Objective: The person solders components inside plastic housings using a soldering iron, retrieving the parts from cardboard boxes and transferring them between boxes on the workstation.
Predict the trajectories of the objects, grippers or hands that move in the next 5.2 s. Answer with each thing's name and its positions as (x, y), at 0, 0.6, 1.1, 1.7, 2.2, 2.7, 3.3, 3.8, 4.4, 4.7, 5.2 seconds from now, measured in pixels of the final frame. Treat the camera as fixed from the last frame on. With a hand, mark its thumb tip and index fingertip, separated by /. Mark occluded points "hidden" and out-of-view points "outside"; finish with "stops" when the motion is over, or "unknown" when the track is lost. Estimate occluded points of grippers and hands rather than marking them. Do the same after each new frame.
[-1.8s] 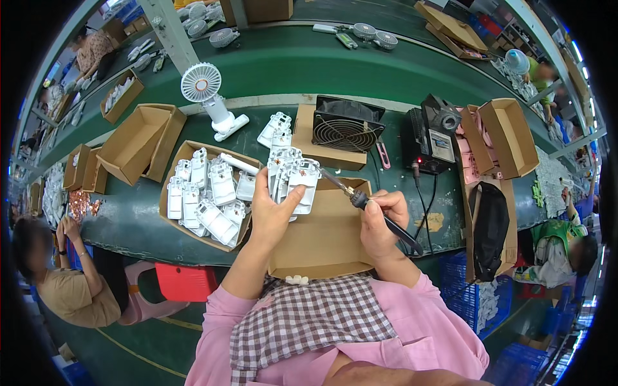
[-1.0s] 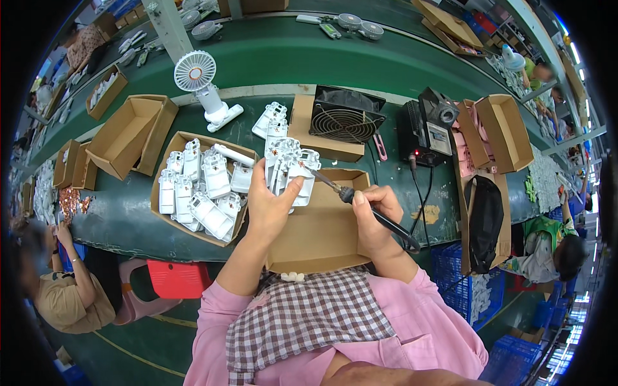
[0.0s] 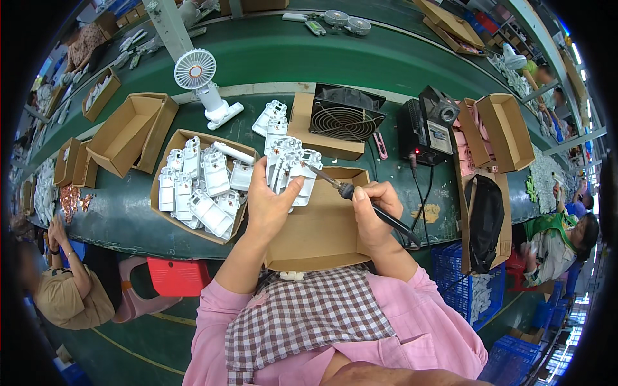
black soldering iron: (358, 198) (358, 197) (356, 203) (347, 206) (350, 203) (348, 203) (360, 204) (350, 202) stops
left hand: (302, 179)/(275, 158) (302, 180)/(276, 159) (285, 183)/(280, 157) (285, 183)/(278, 158) (287, 183)/(280, 159) (289, 184)/(282, 160) (292, 184)/(279, 155) (289, 178)/(282, 158) (289, 178)/(283, 159) (290, 178)/(283, 159) (293, 181)/(288, 164)
right hand: (355, 193)/(361, 196) (354, 192)/(360, 194) (355, 199)/(361, 199) (342, 202)/(349, 204) (347, 197)/(355, 202) (344, 199)/(349, 202) (358, 198)/(364, 202) (347, 196)/(354, 201) stops

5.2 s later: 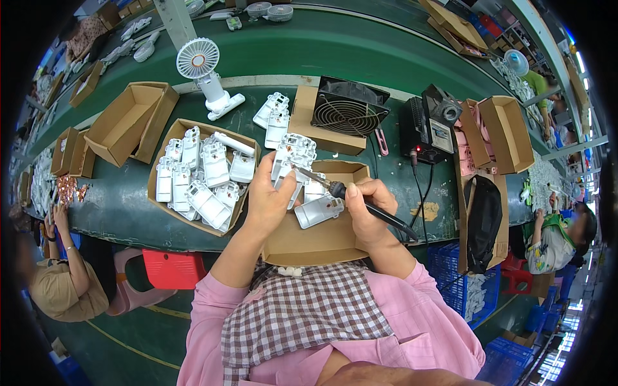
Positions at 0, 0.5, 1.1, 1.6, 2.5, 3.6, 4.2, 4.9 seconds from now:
left hand: (294, 174)/(289, 157) (294, 175)/(289, 157) (285, 164)/(296, 158) (293, 169)/(293, 166) (293, 169)/(292, 167) (297, 174)/(293, 167) (292, 167)/(296, 166) (292, 169)/(296, 166)
right hand: (348, 189)/(354, 195) (347, 188)/(353, 194) (360, 190)/(365, 196) (349, 189)/(356, 196) (349, 187)/(356, 193) (359, 188)/(362, 195) (348, 187)/(353, 193) (349, 186)/(354, 192)

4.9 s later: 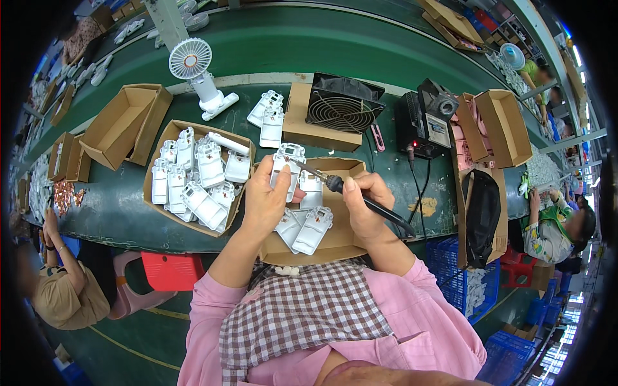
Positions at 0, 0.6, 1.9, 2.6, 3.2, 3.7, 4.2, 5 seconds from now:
black soldering iron: (348, 191) hidden (354, 194) (367, 202) (355, 190) stops
stack of white plastic housings: (288, 168) (292, 170) (300, 217) stops
stack of white plastic housings: hidden (182, 172) (182, 172) (182, 172) (175, 161) (177, 147) (177, 157) (166, 167)
left hand: (288, 168)/(292, 165) (292, 169)/(295, 167) (160, 159)/(151, 162) (164, 178)/(161, 168) (176, 162)/(153, 151) (182, 145)/(165, 147) (183, 158)/(155, 141) (169, 164)/(164, 148)

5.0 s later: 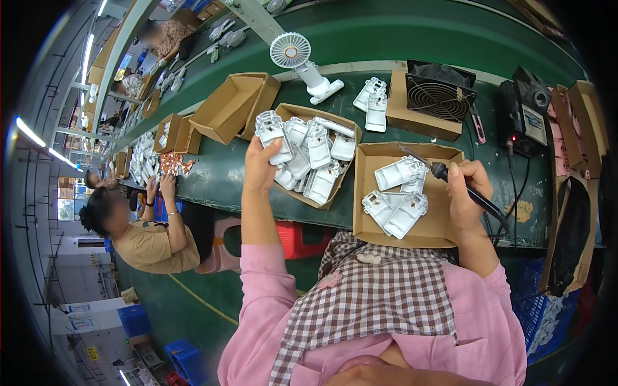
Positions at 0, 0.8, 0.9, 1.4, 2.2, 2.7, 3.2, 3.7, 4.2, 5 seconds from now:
stack of white plastic housings: (272, 136) (292, 133) (289, 129) (306, 141) (295, 149) (378, 147) stops
left hand: (279, 140)/(275, 127) (298, 135)/(295, 125) (294, 131)/(292, 119) (308, 155)/(295, 135) (296, 164)/(307, 126) (399, 160)/(372, 131) stops
right hand: (451, 169)/(455, 178) (452, 168)/(457, 179) (453, 169)/(458, 180) (453, 169)/(459, 181) (460, 169)/(463, 179) (453, 182)/(458, 183) (446, 174)/(451, 179) (445, 172)/(451, 178) (448, 170)/(452, 178) (460, 177)/(461, 181)

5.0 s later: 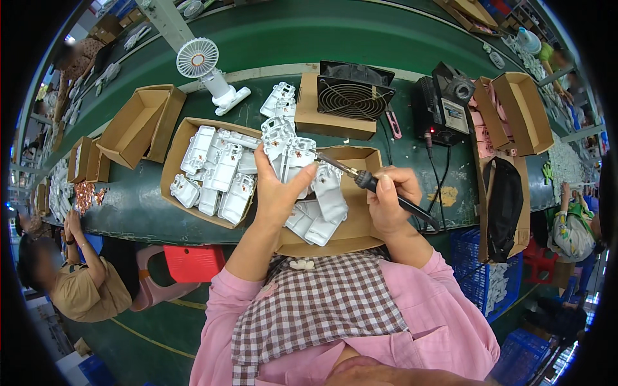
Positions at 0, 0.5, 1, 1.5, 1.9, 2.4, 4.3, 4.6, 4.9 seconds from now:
black soldering iron: (379, 186) (363, 184) (363, 183) (363, 183) (363, 184) (372, 184) hidden (358, 183) (370, 185)
left hand: (311, 169)/(279, 140) (297, 165)/(278, 143) (298, 166)/(281, 146) (300, 168)/(281, 146) (302, 168)/(282, 144) (305, 170)/(281, 143) (301, 166)/(282, 144) (300, 167)/(282, 145) (306, 169)/(291, 149)
right hand: (380, 177)/(382, 181) (362, 174)/(365, 179) (361, 174)/(364, 178) (362, 173)/(366, 179) (364, 172)/(367, 180) (371, 174)/(375, 180) unknown

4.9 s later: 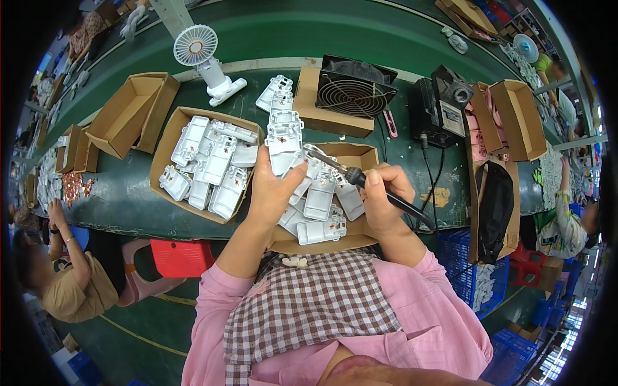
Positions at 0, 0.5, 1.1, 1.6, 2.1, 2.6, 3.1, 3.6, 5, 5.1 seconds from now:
black soldering iron: (367, 183) (358, 181) (356, 181) (358, 179) (357, 179) (371, 181) (357, 180) (356, 180) (379, 175) (378, 175)
stack of white plastic housings: (285, 142) (294, 151) (295, 151) (298, 153) (300, 154) (298, 155) (295, 155) hidden (302, 207) (302, 207)
left hand: (302, 164)/(287, 143) (296, 156)/(296, 150) (295, 157)/(294, 150) (298, 160)/(296, 153) (300, 161)/(298, 153) (306, 165)/(295, 151) (296, 155)/(300, 152) unknown
right hand: (365, 175)/(369, 179) (356, 173)/(360, 175) (354, 170)/(360, 177) (358, 169)/(363, 176) (356, 169)/(360, 176) (372, 173)/(374, 178) (357, 171)/(362, 177) (354, 172)/(358, 176) (385, 165)/(386, 172) (384, 164)/(385, 172)

